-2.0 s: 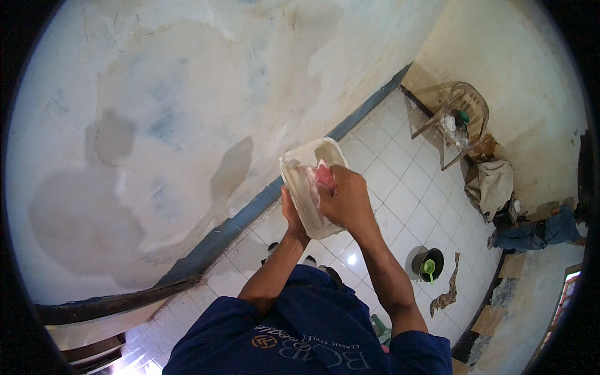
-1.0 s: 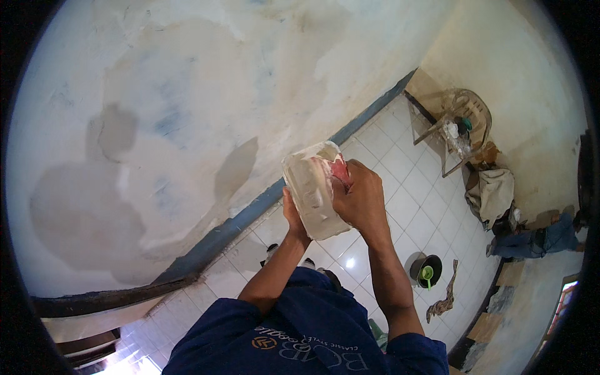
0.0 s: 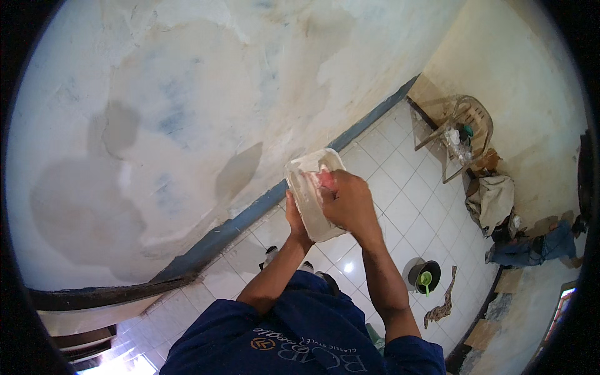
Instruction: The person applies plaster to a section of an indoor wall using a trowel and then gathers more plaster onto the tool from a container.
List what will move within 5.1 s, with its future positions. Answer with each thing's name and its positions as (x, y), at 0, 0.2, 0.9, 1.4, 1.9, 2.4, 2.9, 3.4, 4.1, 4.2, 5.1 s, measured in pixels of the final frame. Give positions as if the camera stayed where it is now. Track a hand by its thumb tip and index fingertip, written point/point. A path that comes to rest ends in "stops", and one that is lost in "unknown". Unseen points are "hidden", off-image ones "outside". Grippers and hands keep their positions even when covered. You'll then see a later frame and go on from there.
red plastic plaster scraper: (325, 182) (336, 180) (325, 182) (328, 179) (332, 176) (331, 175) (335, 176) (326, 176) (330, 173) (331, 174) (338, 171)
right hand: (324, 191)/(329, 188) (333, 188)/(339, 186) (329, 188)/(335, 185) (327, 189)/(332, 185) (326, 184)/(332, 182) (324, 184)/(332, 182) (338, 183)/(340, 180) (327, 181)/(332, 179) (328, 183)/(332, 179) (327, 183)/(332, 180) (331, 181)/(337, 181)

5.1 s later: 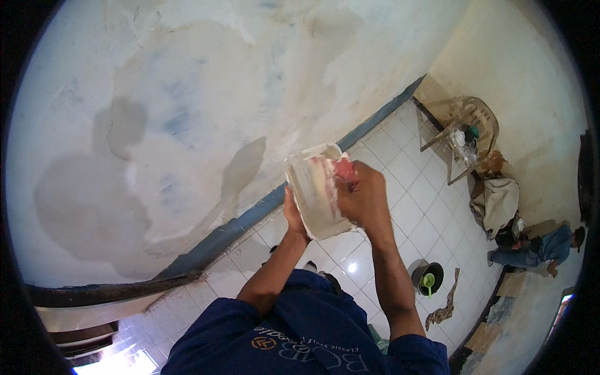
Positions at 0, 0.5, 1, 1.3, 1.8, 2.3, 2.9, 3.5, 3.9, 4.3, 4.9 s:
red plastic plaster scraper: (344, 173) (333, 179) (327, 179) (330, 176) (332, 179) (317, 181) (330, 179) (321, 184) (322, 178) (327, 162) (335, 156)
left hand: (286, 185)/(311, 168) (285, 188)/(311, 172) (286, 189)/(311, 174) (284, 190)/(309, 174) (284, 186)/(310, 172) (292, 185)/(322, 172) (280, 187)/(308, 170) (291, 188)/(321, 176) stops
right hand: (337, 183)/(343, 184) (329, 188)/(336, 186) (326, 186)/(333, 184) (327, 183)/(333, 182) (331, 186)/(338, 185) (320, 189)/(324, 189) (332, 186)/(337, 184) (330, 189)/(335, 184) (330, 183)/(337, 180) (336, 177)/(340, 170) (338, 162)/(346, 165)

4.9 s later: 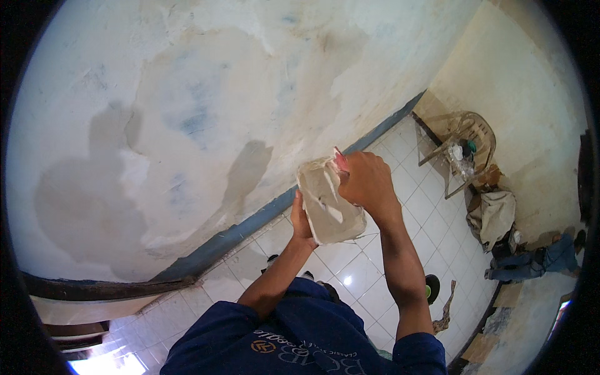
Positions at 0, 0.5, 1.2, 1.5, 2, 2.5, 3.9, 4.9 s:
white plastic plaster tub: (329, 201) (327, 196) (324, 195) (318, 196) (320, 196) (324, 197) (324, 194) (318, 191)
red plastic plaster scraper: (341, 163) (352, 163) (349, 172) (324, 180) (330, 168) (340, 175) (348, 173) (332, 174)
left hand: (296, 190)/(323, 182) (292, 187)/(321, 180) (291, 186)/(321, 177) (292, 187)/(321, 176) (292, 190)/(324, 175) (291, 188)/(319, 176) (292, 186)/(319, 175) (287, 183)/(314, 170)
right hand: (344, 169)/(351, 172) (351, 174)/(357, 172) (349, 181)/(356, 180) (329, 186)/(336, 184) (324, 176)/(327, 174) (336, 184)/(341, 186) (345, 180)/(351, 182) (332, 182)/(336, 182)

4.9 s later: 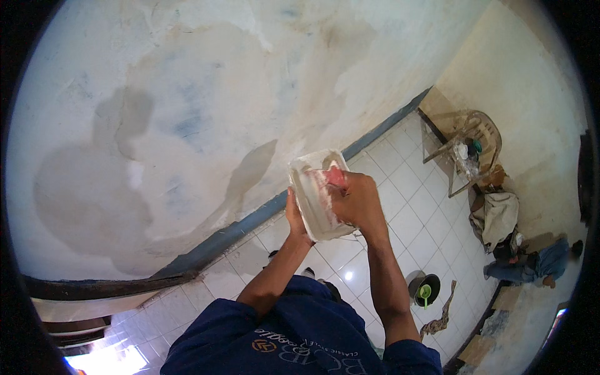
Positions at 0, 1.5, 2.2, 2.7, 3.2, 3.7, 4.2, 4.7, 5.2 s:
white plastic plaster tub: (320, 195) (327, 207) (326, 201) (326, 197) (326, 196) (327, 194) (326, 190) (322, 185) (311, 181)
red plastic plaster scraper: (335, 179) (321, 175) (318, 159) (321, 151) (321, 158) (319, 153) (316, 149) (330, 156) (313, 175)
right hand: (334, 188)/(338, 188) (334, 184)/(341, 174) (333, 172)/(335, 160) (333, 164)/(337, 153) (334, 170)/(336, 158) (331, 165)/(336, 154) (326, 159)/(333, 153) (331, 169)/(340, 167) (320, 183)/(328, 185)

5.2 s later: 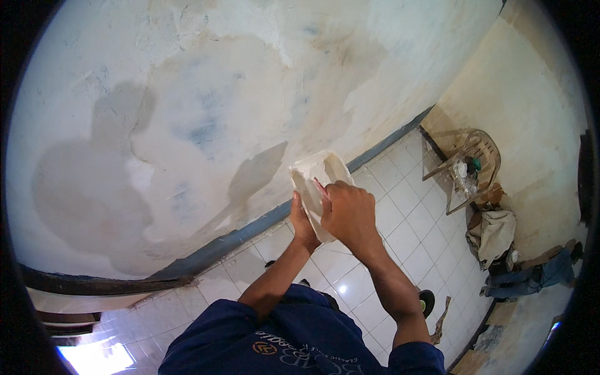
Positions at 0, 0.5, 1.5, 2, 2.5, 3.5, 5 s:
white plastic plaster tub: (318, 195) (320, 199) (324, 206) (327, 209) (323, 211) stops
red plastic plaster scraper: (322, 189) (328, 192) (335, 187) (346, 188) (335, 196) (338, 195) (339, 199)
left hand: (292, 191)/(318, 178) (291, 197)/(320, 182) (296, 203)/(327, 184) (296, 204)/(323, 187) (296, 206)/(321, 189) (295, 204)/(325, 188) (294, 207)/(321, 190)
right hand: (329, 198)/(336, 200) (331, 202)/(333, 204) (336, 195)/(343, 198) (342, 201)/(348, 201) (336, 207)/(343, 207) (334, 206)/(341, 208) (339, 208)/(346, 209)

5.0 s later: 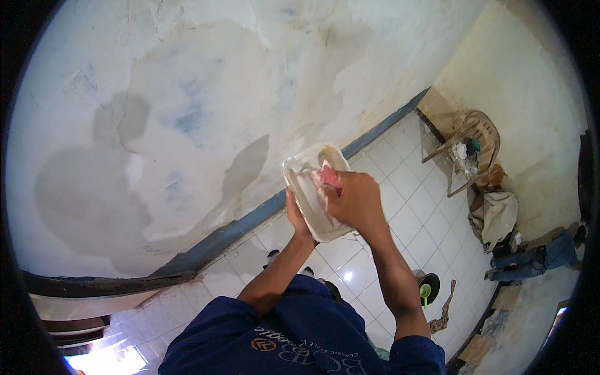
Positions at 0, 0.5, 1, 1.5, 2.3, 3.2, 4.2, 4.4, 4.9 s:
red plastic plaster scraper: (329, 178) (336, 178) (319, 189) (331, 180) (341, 179) (330, 184) (327, 186) (333, 184) (343, 184)
right hand: (329, 188)/(337, 189) (335, 188)/(342, 187) (327, 200)/(331, 200) (330, 192)/(339, 192) (338, 190)/(345, 190) (334, 194)/(341, 195) (331, 196)/(338, 195) (332, 196)/(338, 196) (344, 193)/(349, 193)

